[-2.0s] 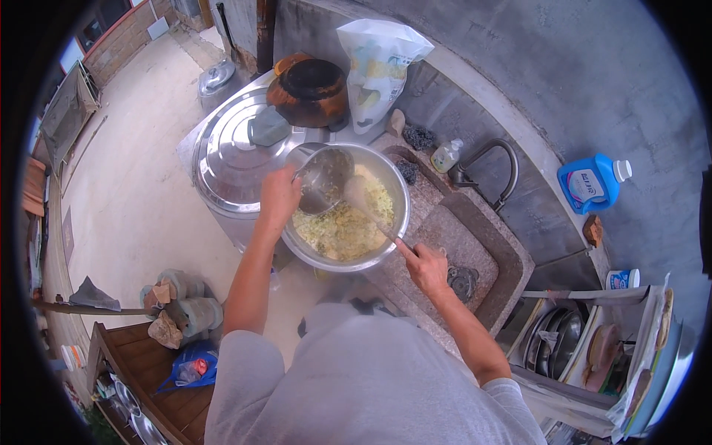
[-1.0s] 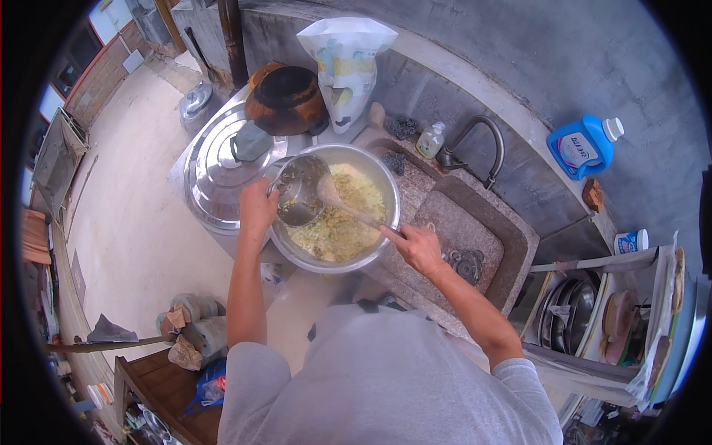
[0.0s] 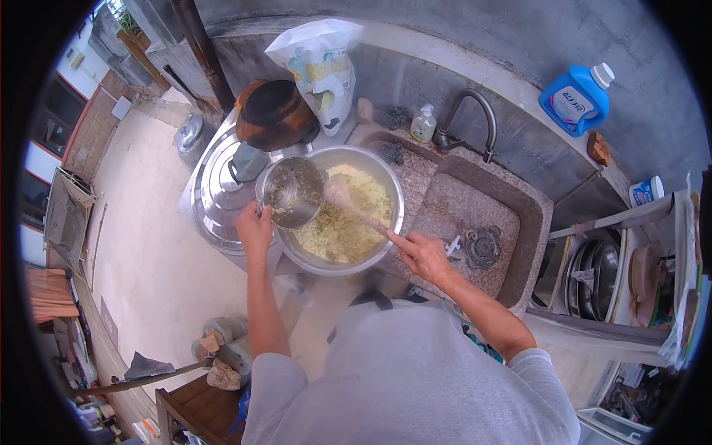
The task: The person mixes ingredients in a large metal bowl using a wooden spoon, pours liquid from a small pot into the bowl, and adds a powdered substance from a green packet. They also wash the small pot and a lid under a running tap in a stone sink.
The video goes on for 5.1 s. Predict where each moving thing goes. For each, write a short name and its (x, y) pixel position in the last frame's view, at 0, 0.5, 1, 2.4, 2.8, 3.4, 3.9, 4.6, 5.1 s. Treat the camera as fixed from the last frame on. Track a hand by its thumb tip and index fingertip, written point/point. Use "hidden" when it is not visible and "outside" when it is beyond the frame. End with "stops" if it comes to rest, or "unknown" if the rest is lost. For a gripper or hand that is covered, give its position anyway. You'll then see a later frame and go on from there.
small steel pot: (293, 192) (313, 182) (307, 173) (328, 152) (328, 153) (315, 152) (332, 151) (304, 147) (320, 150)
wooden spoon: (362, 214) (327, 196) (312, 206) (327, 185) (329, 186) (345, 204) (343, 160) (327, 173) (329, 186)
crumpled beige rag: (371, 246) (336, 265) (347, 282) hidden hidden hidden (348, 241) (361, 255) (369, 263)
left hand: (269, 204)/(267, 208) (301, 213)/(302, 222) (303, 208)/(301, 219) (312, 191)/(315, 196) (314, 191)/(316, 196) (301, 190)/(305, 188) (323, 200)/(326, 204) (294, 188)/(298, 192) (303, 188)/(307, 187)
right hand: (403, 252)/(390, 230) (344, 213)/(339, 205) (329, 251)/(325, 220) (355, 253)/(351, 218) (351, 244)/(347, 211) (374, 253)/(366, 222) (358, 188)/(354, 174) (362, 219)/(347, 193) (350, 231)/(348, 206)

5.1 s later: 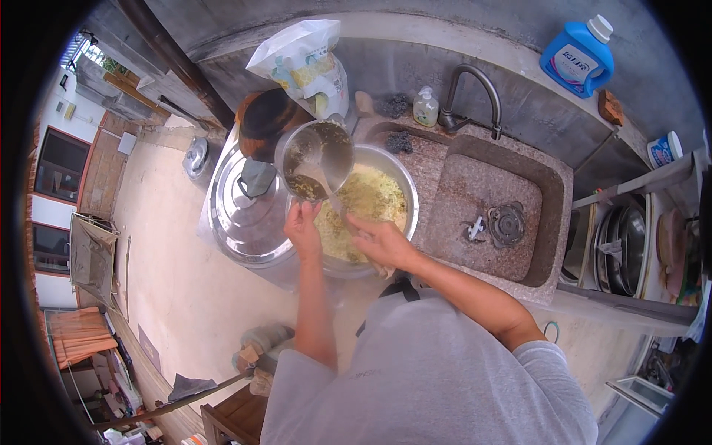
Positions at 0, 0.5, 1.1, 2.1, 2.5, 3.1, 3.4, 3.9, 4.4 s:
small steel pot: (316, 160) (319, 152) (308, 154) (262, 176) (274, 164) (426, 157) (480, 179) (469, 184) (464, 192)
wooden spoon: (330, 196) (372, 204) (376, 207) (359, 229) (375, 203) (379, 216) stops
round dark plastic lid: (506, 224) (506, 224) (506, 224) (506, 224) (506, 224) (506, 224) (506, 224) (505, 223) (508, 201)
crumpled beige rag: (382, 268) hidden hidden hidden hidden hidden (506, 274) (497, 260) (512, 241)
left hand: (306, 201)/(310, 200) (309, 190)/(310, 185) (302, 192)/(307, 194) (264, 212)/(271, 216) (270, 204)/(276, 207) (402, 187)/(406, 189) (462, 199)/(464, 205) (457, 201)/(458, 203) (452, 209)/(450, 214)
right hand: (358, 240)/(352, 214) (409, 247)/(395, 223) (411, 245)/(397, 223) (392, 255)/(375, 237) (400, 235)/(386, 217) (488, 241)/(486, 242) (511, 251)/(509, 254) (503, 241)/(502, 245) (514, 219)/(514, 220)

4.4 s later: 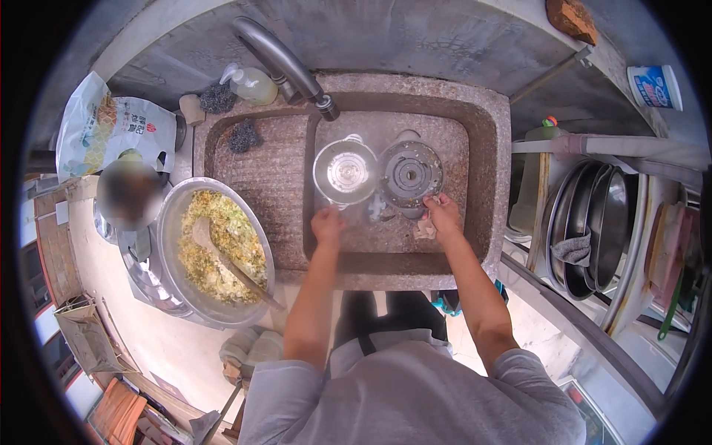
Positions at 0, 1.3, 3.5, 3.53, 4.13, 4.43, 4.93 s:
small steel pot: (346, 172) (327, 174) (321, 177) (320, 177) (339, 177) (323, 177) (313, 176)
round dark plastic lid: (411, 174) (341, 166) (367, 183) (366, 183) (450, 178) (436, 197) (440, 202)
chopper blade: (379, 209) (379, 209) (379, 209) (379, 209) (379, 209) (379, 209) (384, 193)
crumpled beige rag: (425, 228) hidden (424, 196) (425, 196) (477, 214) hidden hidden
left hand: (334, 202)/(335, 206) (321, 203)/(321, 196) (320, 207)/(323, 209) (320, 207)/(322, 209) (324, 205)/(328, 206) (310, 210)/(315, 208) (300, 207)/(304, 208)
right hand: (424, 195)/(425, 195) (328, 103)/(334, 95) (390, 169)/(392, 176) (391, 170)/(393, 177) (473, 177)/(478, 177) (435, 196)/(445, 189) (395, 189)/(398, 184)

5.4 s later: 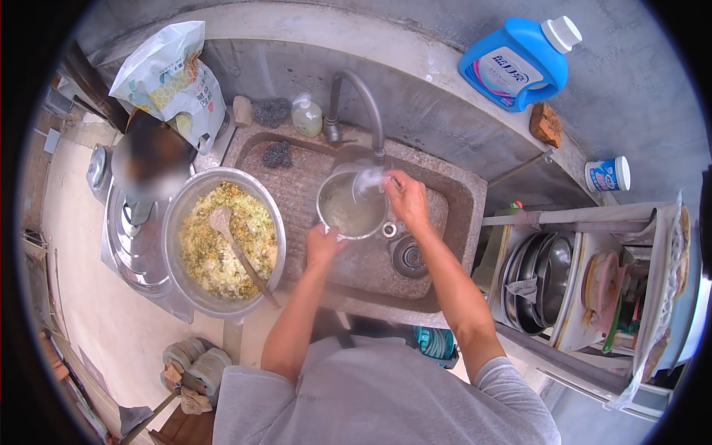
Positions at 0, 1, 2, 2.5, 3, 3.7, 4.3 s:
small steel pot: (353, 204) (349, 197) (282, 219) (345, 203) (365, 207) (336, 241) (256, 257)
wooden spoon: (240, 255) (240, 255) (240, 255) (240, 255) (240, 255) (240, 255) (220, 252)
chopper blade: (369, 182) (383, 171) (365, 162) (393, 194) (388, 268) hidden hidden
crumpled beige rag: hidden hidden hidden hidden hidden (366, 293) (300, 305)
left hand: (337, 225)/(340, 223) (333, 219)/(336, 216) (265, 252)/(273, 252) (324, 225)/(328, 226) (347, 228)/(349, 230) (316, 273)/(321, 278) (249, 282)/(245, 273)
right hand: (384, 180)/(388, 174) (395, 166)/(404, 166) (353, 143)/(353, 141) (394, 175)/(394, 176) (391, 263)/(393, 264) (370, 255)/(366, 237) (289, 252)/(283, 272)

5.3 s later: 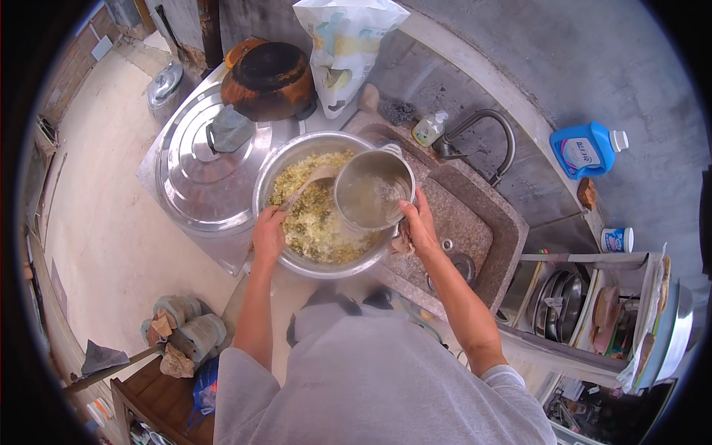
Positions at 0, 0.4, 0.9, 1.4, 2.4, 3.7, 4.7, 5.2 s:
small steel pot: (374, 189) (356, 190) (358, 205) (366, 198) (387, 184) (341, 212) (341, 143) (418, 155)
wooden spoon: (296, 196) (279, 216) (279, 216) (279, 216) (279, 216) (253, 221) (251, 222) (296, 208)
crumpled beige rag: (403, 240) (379, 247) (418, 237) (414, 231) (413, 236) hidden hidden (432, 211)
left hand: (279, 222)/(287, 213) (322, 219)/(326, 220) (325, 211)/(327, 208) (336, 189)/(329, 187) (311, 210)/(304, 198) (262, 237)/(258, 229) (265, 243)/(261, 234) (289, 235)/(286, 227)
right hand: (402, 201)/(413, 186) (381, 210)/(396, 188) (407, 198)/(404, 180) (399, 201)/(397, 182) (416, 201)/(428, 178) (372, 222)/(385, 186) (382, 162)/(375, 126) (439, 178)/(442, 167)

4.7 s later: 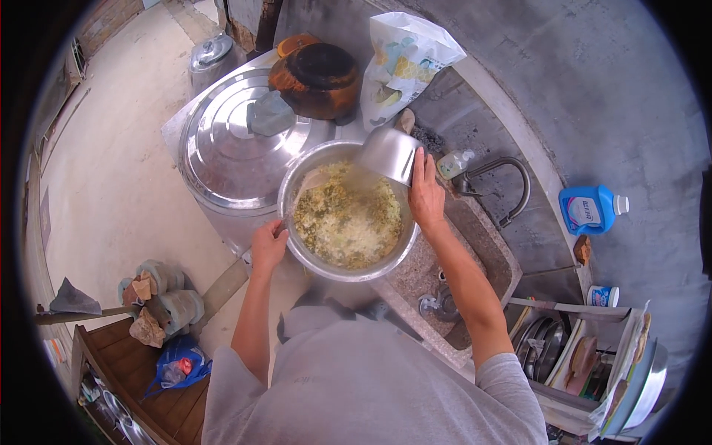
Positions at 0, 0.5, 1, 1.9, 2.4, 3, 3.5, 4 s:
small steel pot: (387, 156) (447, 184) (434, 253) (445, 249) stops
wooden spoon: (289, 205) (334, 203) (348, 209) (358, 214) (347, 212) (352, 248) stops
crumpled beige rag: hidden (450, 236) (420, 284) (451, 314) (454, 352) (457, 354) (496, 385) (487, 370)
left hand: (286, 230)/(283, 221) (312, 229)/(309, 220) (325, 235)/(318, 223) (344, 243)/(338, 238) (340, 233)/(332, 219) (364, 290)/(363, 278) (489, 363)/(498, 348) (496, 353)/(489, 356)
right hand: (419, 182)/(423, 148) (461, 208)/(464, 200) (429, 267)/(423, 269) (463, 308)/(464, 305) (469, 347)/(473, 347) (464, 345)/(468, 339) (486, 349)/(486, 343) (490, 396)/(495, 388)

